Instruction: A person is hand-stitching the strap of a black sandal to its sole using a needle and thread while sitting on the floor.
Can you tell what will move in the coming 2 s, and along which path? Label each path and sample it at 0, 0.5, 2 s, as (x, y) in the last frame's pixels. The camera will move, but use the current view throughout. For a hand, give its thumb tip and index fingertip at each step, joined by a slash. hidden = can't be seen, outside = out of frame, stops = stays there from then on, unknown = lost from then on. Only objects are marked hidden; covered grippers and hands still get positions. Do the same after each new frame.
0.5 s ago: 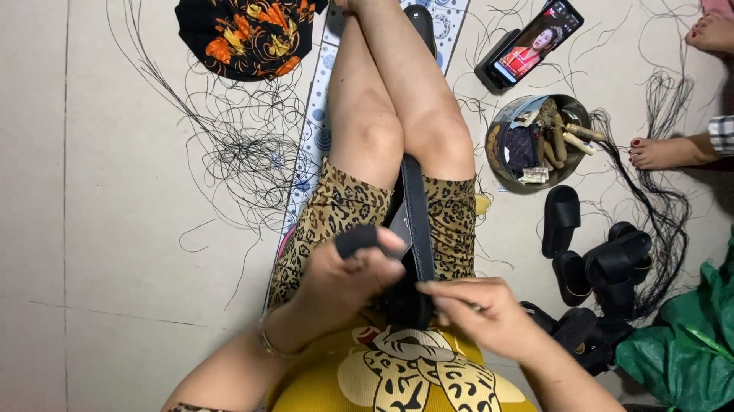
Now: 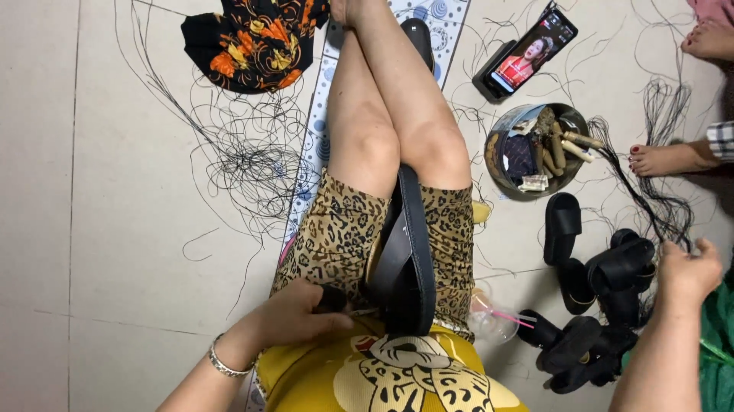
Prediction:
black flip-flop sandal: (406, 252) (406, 252) (395, 263)
needle with black thread: (690, 246) (453, 301) hidden
left hand: (349, 320)/(324, 322) (257, 191)/(275, 208) (374, 298)/(367, 273)
right hand: (663, 240)/(687, 237) (462, 311)/(456, 320) (412, 264)/(423, 227)

